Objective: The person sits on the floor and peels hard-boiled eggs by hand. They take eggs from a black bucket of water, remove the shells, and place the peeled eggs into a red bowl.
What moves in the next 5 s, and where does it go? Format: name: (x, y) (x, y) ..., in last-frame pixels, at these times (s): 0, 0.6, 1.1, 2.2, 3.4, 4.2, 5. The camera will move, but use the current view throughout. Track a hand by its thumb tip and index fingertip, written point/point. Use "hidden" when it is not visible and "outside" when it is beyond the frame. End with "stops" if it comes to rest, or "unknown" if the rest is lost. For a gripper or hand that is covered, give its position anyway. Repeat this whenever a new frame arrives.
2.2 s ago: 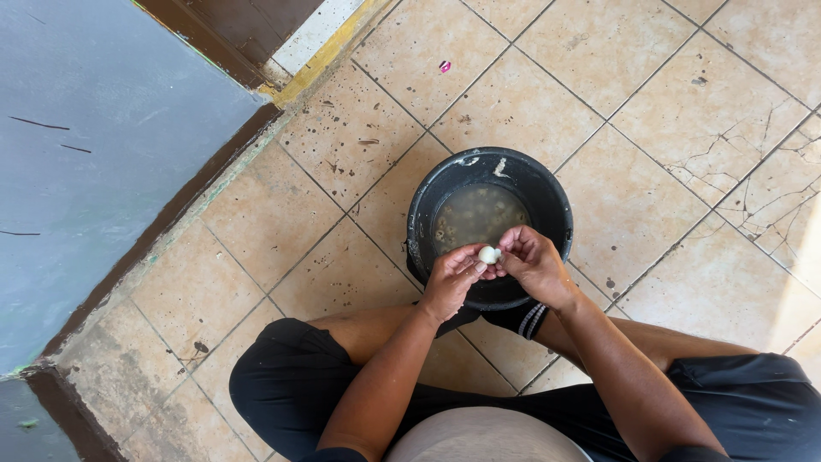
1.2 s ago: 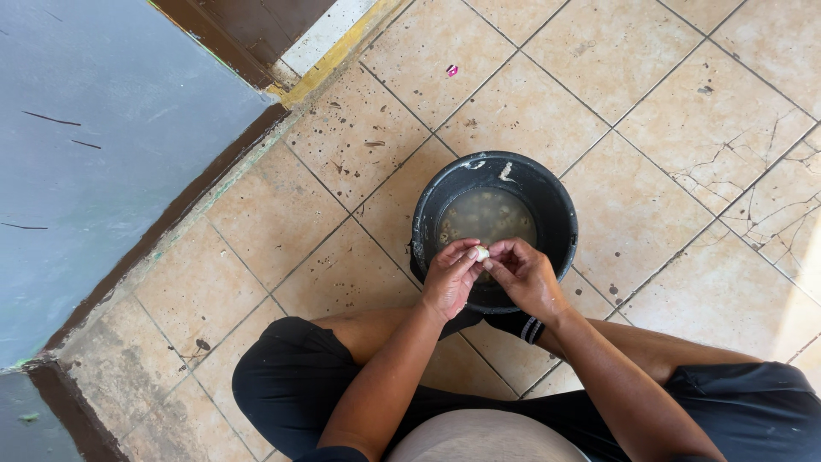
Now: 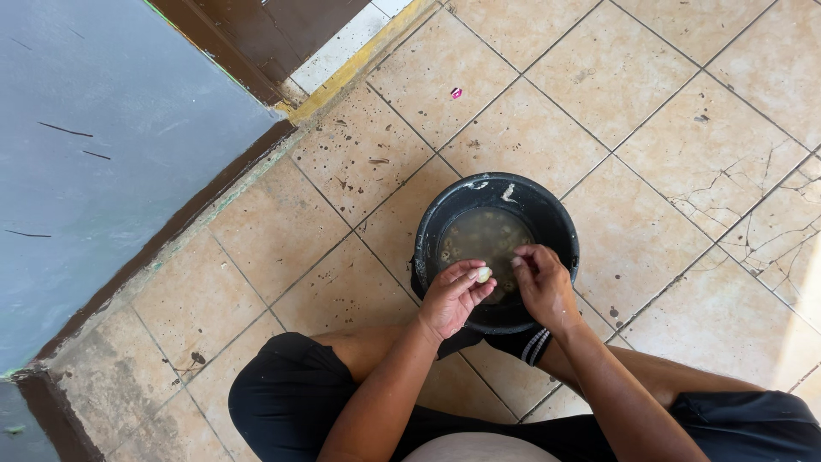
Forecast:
small hard-boiled quail egg: (482, 273) (484, 271) (485, 277) hidden hidden (470, 296) (469, 293)
left hand: (474, 271)/(481, 264) (482, 274)/(480, 267) (478, 277)/(485, 263) (471, 270)/(474, 260) (486, 286)/(492, 275) (495, 297)/(493, 282) (478, 285)/(485, 275)
right hand: (519, 262)/(521, 253) (492, 283)/(493, 272) (527, 255)/(525, 255) (499, 284)/(500, 269) (501, 284)/(502, 280) (501, 287)/(503, 282) (523, 272)/(516, 266)

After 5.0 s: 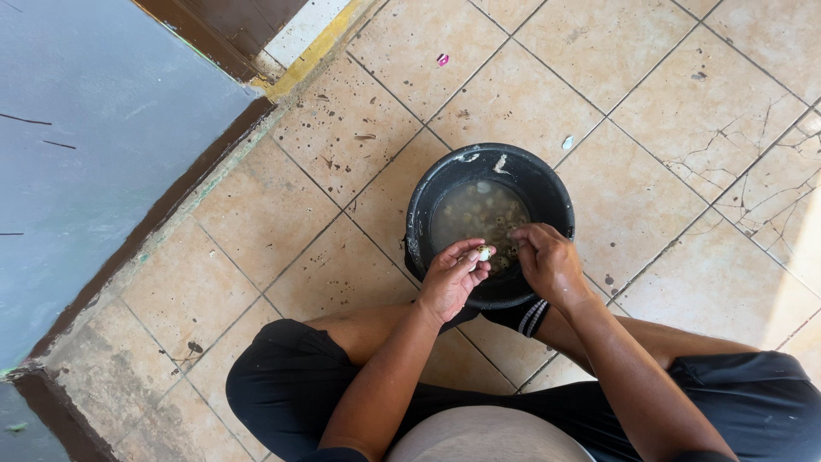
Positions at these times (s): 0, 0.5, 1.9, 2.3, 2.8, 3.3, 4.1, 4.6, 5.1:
left hand: (476, 253)/(483, 242) (483, 259)/(483, 245) (483, 251)/(490, 245) (477, 247)/(491, 246) (488, 258)/(492, 244) (496, 264)/(495, 250) (487, 259)/(495, 251) stops
right hand: (522, 237)/(515, 231) (497, 253)/(497, 245) (499, 250)/(502, 243) (502, 253)/(501, 248) (525, 232)/(522, 231) (503, 251)/(505, 250) (521, 238)/(520, 233) (511, 243)/(509, 237) (507, 250)/(508, 244)

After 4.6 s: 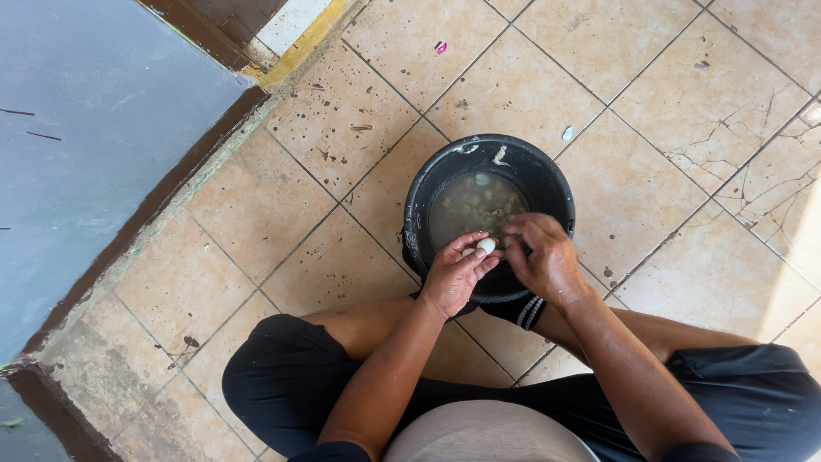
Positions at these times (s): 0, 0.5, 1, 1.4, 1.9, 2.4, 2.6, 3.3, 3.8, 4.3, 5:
small hard-boiled quail egg: hidden (479, 260) (483, 253) (483, 265) (484, 255) (447, 237) (433, 233) (367, 243) (324, 234) (321, 158) (321, 158)
small hard-boiled quail egg: (486, 245) (488, 249) (491, 242) (491, 257) (489, 246) (450, 229) (433, 224) (355, 239) (317, 227) (306, 174) (306, 174)
red plastic bowl: hidden hidden hidden hidden hidden hidden hidden (644, 104) (333, 194) (318, 175) (318, 175)
left hand: (481, 250)/(486, 235) (483, 254)/(493, 239) (481, 246)/(493, 234) (489, 260)/(500, 238) (484, 249)/(493, 233) (445, 230)/(451, 219) (426, 228)/(431, 218) (339, 257)/(338, 238) (297, 224)/(301, 220) (332, 191)/(332, 183) (443, 254)/(443, 237)
right hand: (511, 238)/(509, 231) (506, 245)/(508, 239) (501, 264)/(506, 234) (522, 227)/(526, 223) outside (524, 238)/(528, 223) (484, 246)/(486, 229) (557, 252)/(553, 233) (355, 242)/(351, 247) (480, 215)/(480, 210) (458, 243)/(451, 234)

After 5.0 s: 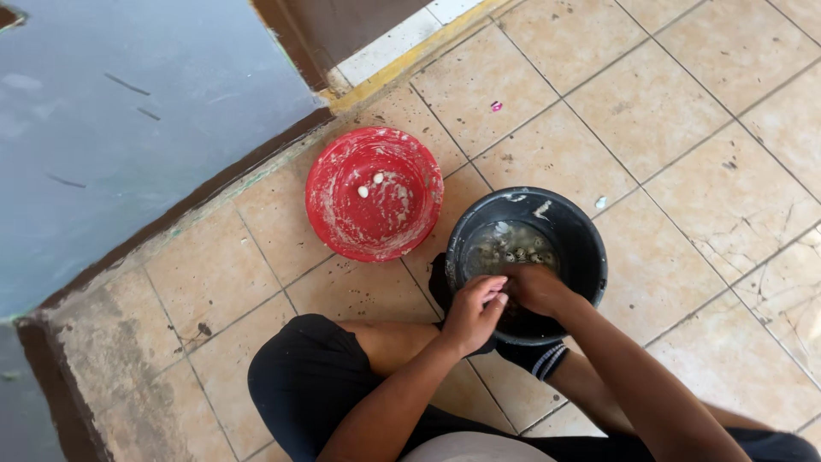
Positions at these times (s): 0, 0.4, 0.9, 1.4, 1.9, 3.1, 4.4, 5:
left hand: (504, 296)/(505, 279) (539, 306)/(541, 289) (530, 311)/(531, 299) (537, 312)/(540, 297) (532, 308)/(539, 296) (538, 313)/(543, 304) (536, 314)/(535, 301) (534, 316)/(537, 301)
right hand: (509, 291)/(503, 282) (549, 302)/(541, 292) (546, 307)/(540, 302) (552, 305)/(560, 300) stops

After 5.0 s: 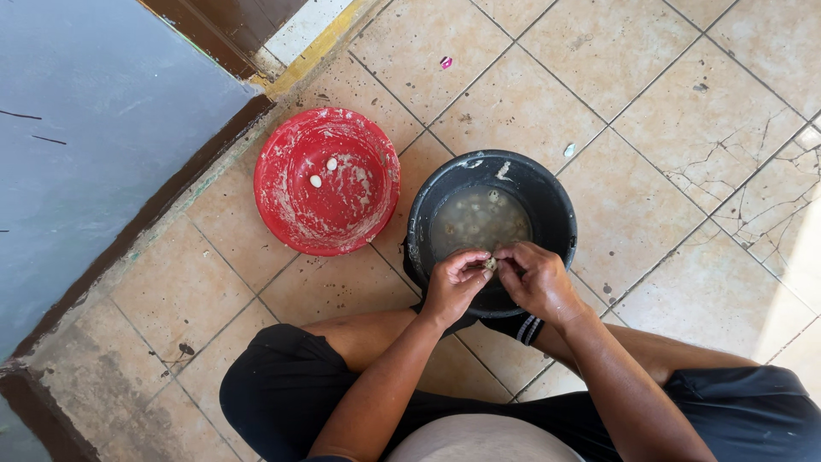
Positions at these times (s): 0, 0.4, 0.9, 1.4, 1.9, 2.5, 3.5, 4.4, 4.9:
small hard-boiled quail egg: (491, 263) (490, 270) (485, 270) (505, 259) (495, 252) (517, 256) (510, 260) stops
left hand: (489, 274)/(489, 258) (492, 278)/(492, 266) (474, 269)/(481, 258) (494, 264)/(497, 238) (482, 248)/(480, 231) (493, 255)/(492, 241) (495, 259)/(495, 242) (492, 256)/(491, 247) (488, 259)/(494, 242)
right hand: (503, 264)/(501, 255) (499, 266)/(501, 257) (499, 263)/(496, 258) (513, 250)/(513, 247) (515, 249)/(516, 240) (514, 254)/(509, 243) (512, 250)/(513, 246) (506, 260)/(511, 253) (511, 252)/(509, 248)

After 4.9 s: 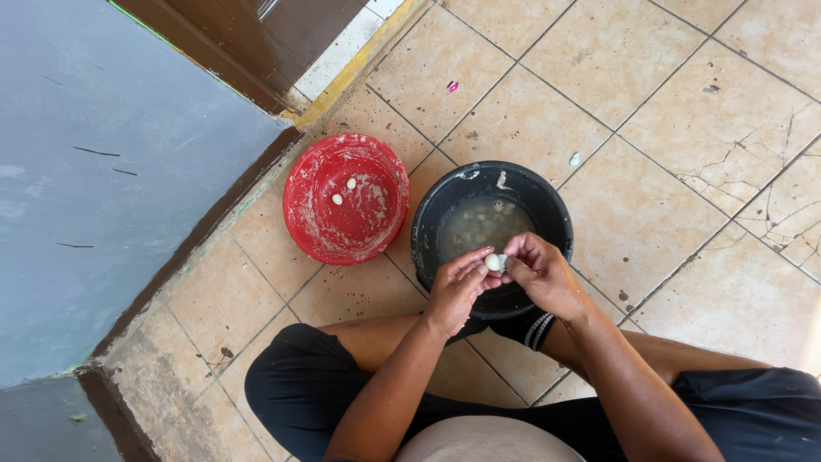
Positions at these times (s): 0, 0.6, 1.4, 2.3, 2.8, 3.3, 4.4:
small hard-boiled quail egg: (493, 262) (432, 255) (338, 231) stops
left hand: (485, 268)/(493, 253) (430, 252)/(434, 245) (443, 262)/(445, 248) (485, 281)/(483, 265) stops
right hand: (507, 261)/(505, 257) (512, 265)/(513, 257) (487, 272)/(484, 265) (487, 275)/(487, 265) (494, 273)/(495, 270) (514, 266)/(516, 261) (498, 281)/(498, 272)

